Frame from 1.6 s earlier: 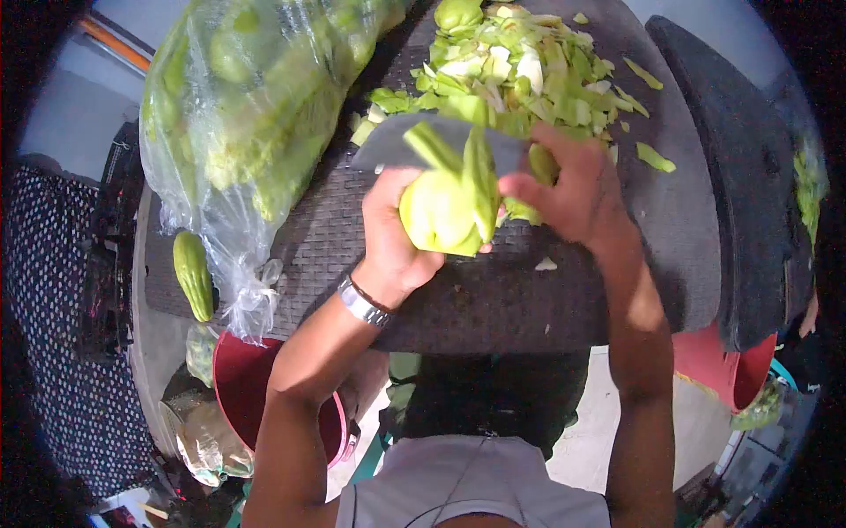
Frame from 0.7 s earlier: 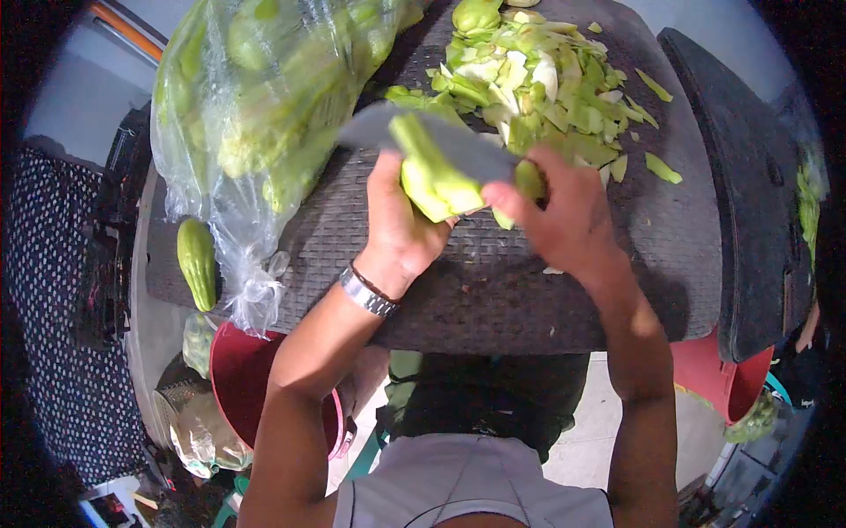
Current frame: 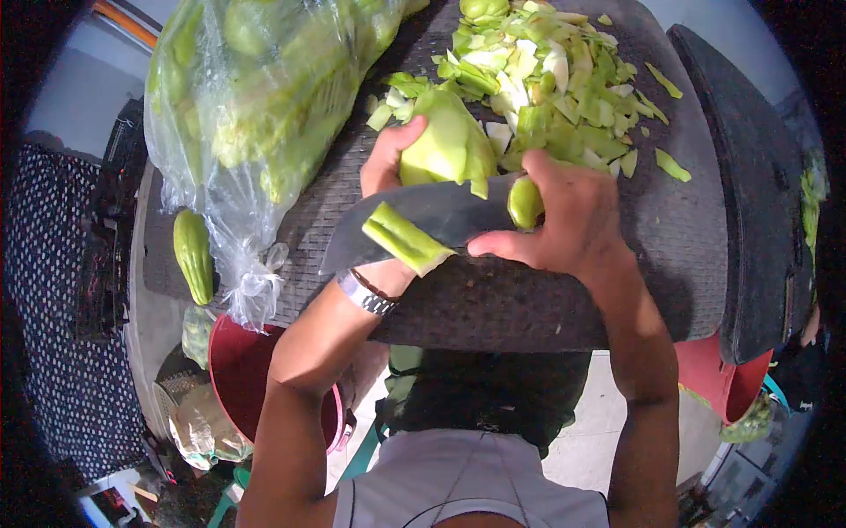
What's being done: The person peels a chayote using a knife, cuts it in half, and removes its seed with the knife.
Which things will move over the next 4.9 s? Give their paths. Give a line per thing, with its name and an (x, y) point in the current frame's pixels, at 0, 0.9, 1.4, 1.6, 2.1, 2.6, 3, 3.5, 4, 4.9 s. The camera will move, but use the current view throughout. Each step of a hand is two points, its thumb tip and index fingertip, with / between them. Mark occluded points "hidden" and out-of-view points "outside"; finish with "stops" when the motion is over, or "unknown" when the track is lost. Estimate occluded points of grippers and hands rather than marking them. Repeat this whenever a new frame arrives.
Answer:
large light green chayote: (446, 143) (444, 160) (482, 106) (488, 114) (489, 126) (489, 134) (482, 148) (488, 163) (495, 154) (481, 158)
large knife with red handle: (473, 211) (553, 116) (500, 170) (489, 187) (498, 199) (530, 170) (539, 153) (550, 150) (611, 90) (531, 139)
left hand: (407, 117)/(460, 117) (415, 113)/(474, 124) (444, 80)/(494, 81) (454, 88)/(507, 87) (459, 87)/(505, 88) (455, 100)/(497, 100) (433, 94)/(494, 105) (427, 106)/(498, 110) (449, 99)/(515, 113) (444, 117)/(485, 108)
right hand: (472, 251)/(529, 179) (551, 146)/(587, 135) (490, 214)/(551, 159) (481, 229)/(548, 169) (492, 235)/(554, 164) (516, 215)/(572, 158) (528, 198)/(575, 146) (536, 197)/(579, 145) (609, 110)/(639, 121) (516, 178)/(571, 166)

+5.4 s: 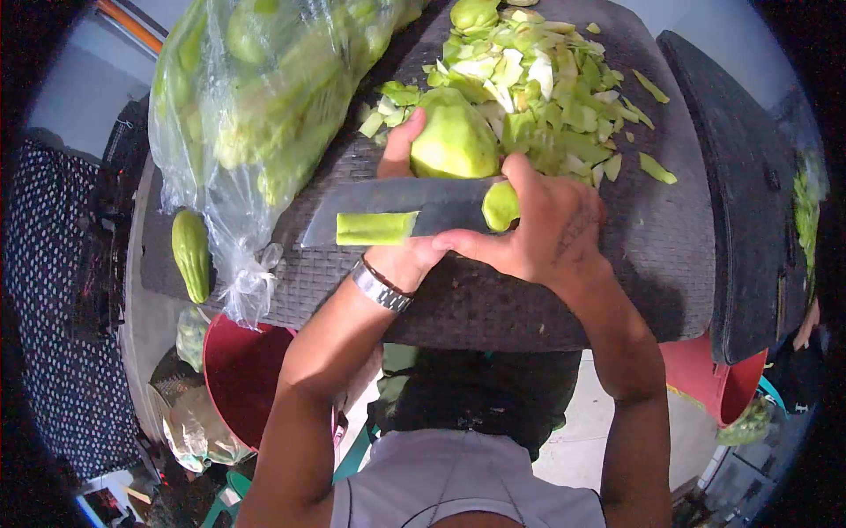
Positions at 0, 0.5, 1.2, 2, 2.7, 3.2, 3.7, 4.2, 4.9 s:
large light green chayote: (453, 137) (445, 128) (478, 158) (451, 138) (449, 138) (444, 128) (464, 128) (461, 151) (474, 156)
large knife with red handle: (456, 207) (478, 181) (557, 103) (459, 209) (458, 211) (490, 181) (496, 177) (505, 159) (511, 166)
left hand: (410, 119)/(466, 107) (402, 116)/(448, 109) (438, 124)/(490, 127) (406, 114)/(468, 113) (404, 114)/(468, 112) (403, 114)/(462, 106) (412, 121)/(446, 125) (415, 127)/(465, 127) (413, 130)/(458, 130)
right hand: (447, 252)/(509, 180) (463, 226)/(525, 170) (550, 128)/(587, 144) (449, 250)/(511, 183) (445, 259)/(511, 189) (474, 225)/(536, 163) (487, 210)/(539, 157) (499, 191)/(552, 176) (494, 191)/(548, 159)

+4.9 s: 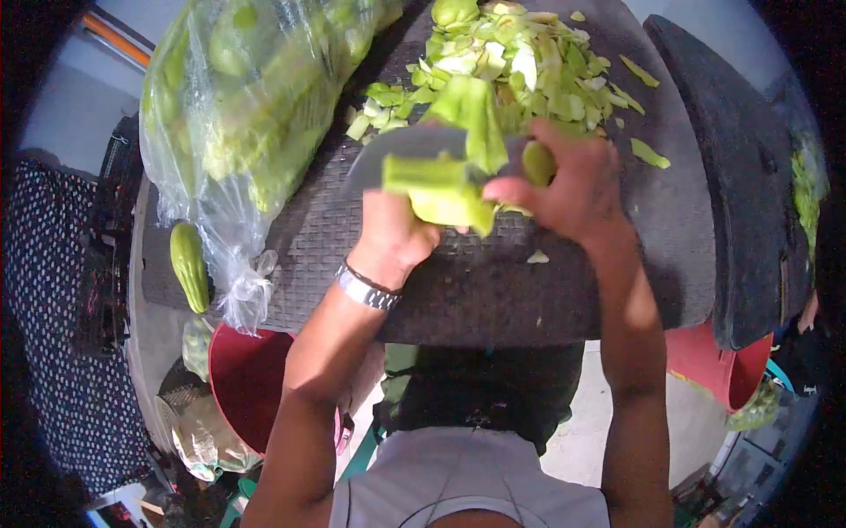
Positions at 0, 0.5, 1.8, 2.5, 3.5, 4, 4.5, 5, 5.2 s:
large light green chayote: (457, 152) (466, 156) (437, 130) (429, 141) (440, 128) (446, 131) (443, 137) (436, 137) (448, 127)
large knife with red handle: (494, 158) (485, 162) (446, 188) (528, 106) (448, 189) (479, 166) (485, 149) (485, 156) (473, 169)
left hand: (395, 130)/(440, 127) (406, 137)/(439, 126) (391, 110)/(448, 104) (384, 108)/(446, 107) (390, 114)/(457, 108) (383, 122)/(439, 115) (396, 113)/(445, 106) (384, 120)/(427, 108) (381, 129)/(423, 117)
right hand: (478, 185)/(533, 150) (481, 189)/(528, 155) (450, 216)/(504, 182) (531, 125)/(576, 143) (444, 227)/(503, 165) (471, 198)/(518, 161) (476, 189)/(525, 160) (469, 196)/(529, 149) (468, 199)/(522, 150)

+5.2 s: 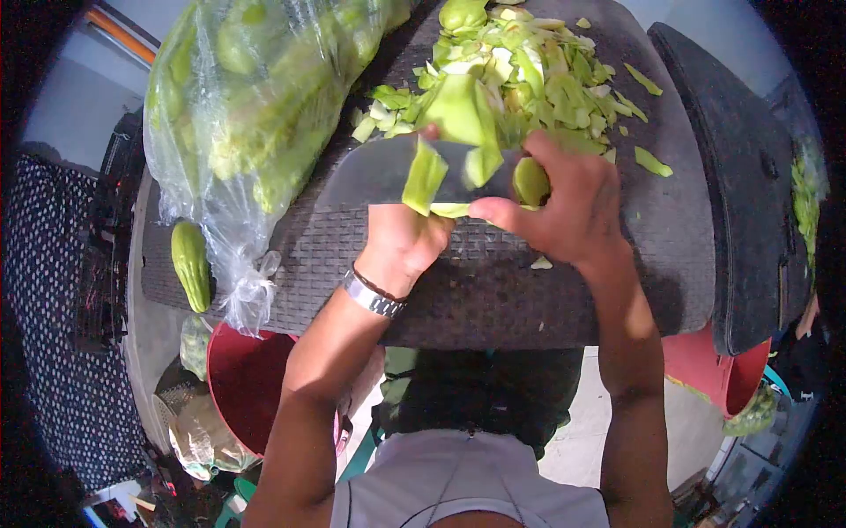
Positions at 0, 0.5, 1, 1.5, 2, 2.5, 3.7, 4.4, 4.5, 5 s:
large light green chayote: (457, 132) (471, 137) (437, 146) (448, 148) (484, 167) (471, 160) (431, 130) (464, 141) (466, 145) (462, 139)
large knife with red handle: (482, 176) (492, 195) (560, 112) (514, 154) (567, 100) (555, 132) (562, 120) (587, 180) stops
left hand: (391, 133)/(432, 122) (407, 139)/(463, 132) (392, 120)/(467, 114) (403, 131)/(459, 124) (451, 144)/(505, 143) (439, 133)/(490, 131) (460, 141)/(391, 113) (467, 174)/(439, 112) (476, 175)/(446, 114) (474, 165)/(436, 106)
right hand: (477, 205)/(531, 158) (490, 224)/(533, 174) (560, 138)/(593, 130) (503, 186)/(545, 149) (568, 120)/(605, 135) (579, 130)/(596, 117) (598, 140)/(614, 105) (540, 378)/(511, 229) outside/(320, 389) outside/(200, 479)

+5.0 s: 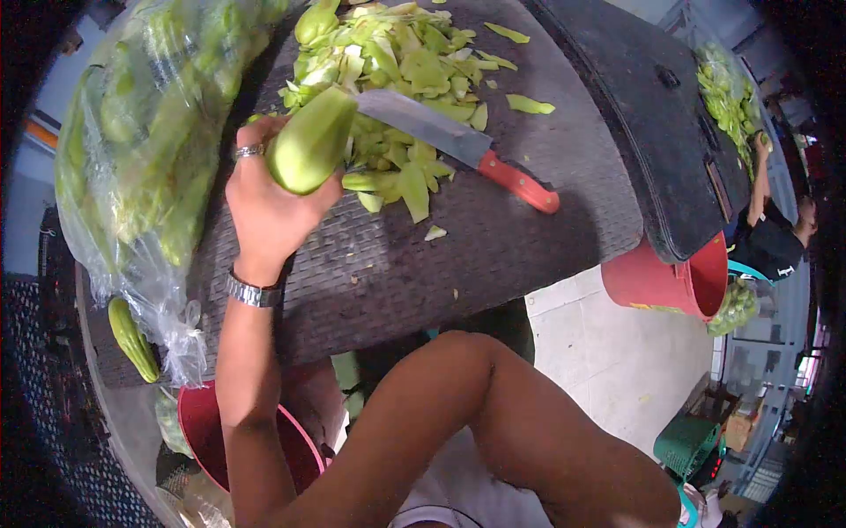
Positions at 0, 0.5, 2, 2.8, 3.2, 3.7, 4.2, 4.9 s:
large light green chayote: (312, 140) (306, 138) (300, 141) (290, 146) (278, 148) (302, 152) (315, 159) (316, 162)
large knife with red handle: (460, 143) (460, 143) (460, 143) (450, 137) (457, 128) (405, 130) (357, 154) (345, 146)
left hand: (331, 161)/(280, 119) (330, 164)/(275, 121) (318, 167)/(263, 126) (255, 136)/(300, 121) (229, 132)/(281, 113) (257, 116)/(300, 100) (277, 130)/(309, 114) (272, 138)/(305, 112)
right hand: outside/(145, 497) outside unknown

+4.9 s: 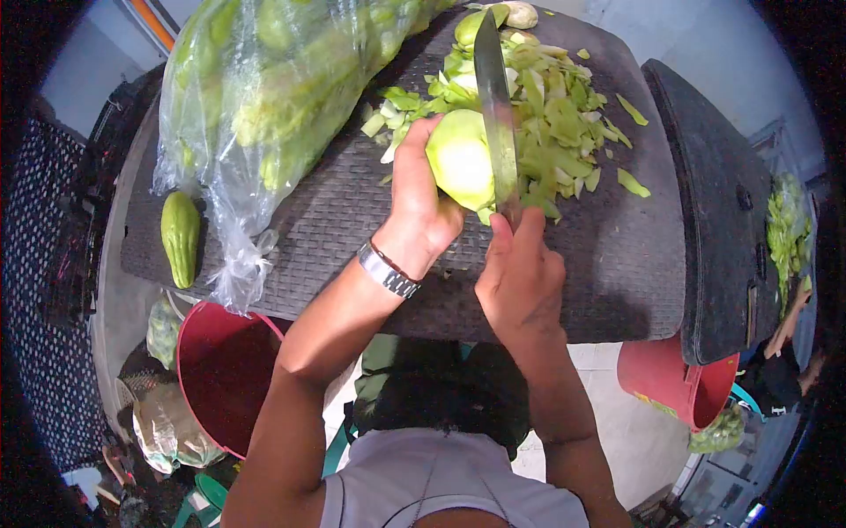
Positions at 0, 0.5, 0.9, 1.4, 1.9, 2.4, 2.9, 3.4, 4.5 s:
large light green chayote: (465, 161) (524, 175) (522, 181) (535, 187) (531, 187) (536, 184) (540, 181) (525, 175) (516, 163)
large knife with red handle: (504, 161) (607, 186) (603, 187) (613, 179) (588, 182) (584, 169) (577, 157) (554, 148) (544, 148)
left hand: (435, 120)/(472, 113) (524, 179)/(520, 159) (526, 200)/(512, 181) (542, 200)/(528, 181) (540, 189)/(524, 179) (539, 183)/(527, 180) (542, 182)/(531, 177) (521, 172)/(518, 178) (509, 149)/(503, 161)
right hand: (489, 225)/(509, 221) (597, 202)/(583, 192) (593, 215)/(579, 201) (601, 212)/(589, 194) (576, 208)/(558, 199) (539, 192)/(577, 191) (548, 193)/(582, 195) (525, 185)/(563, 196) (541, 201)/(542, 198)

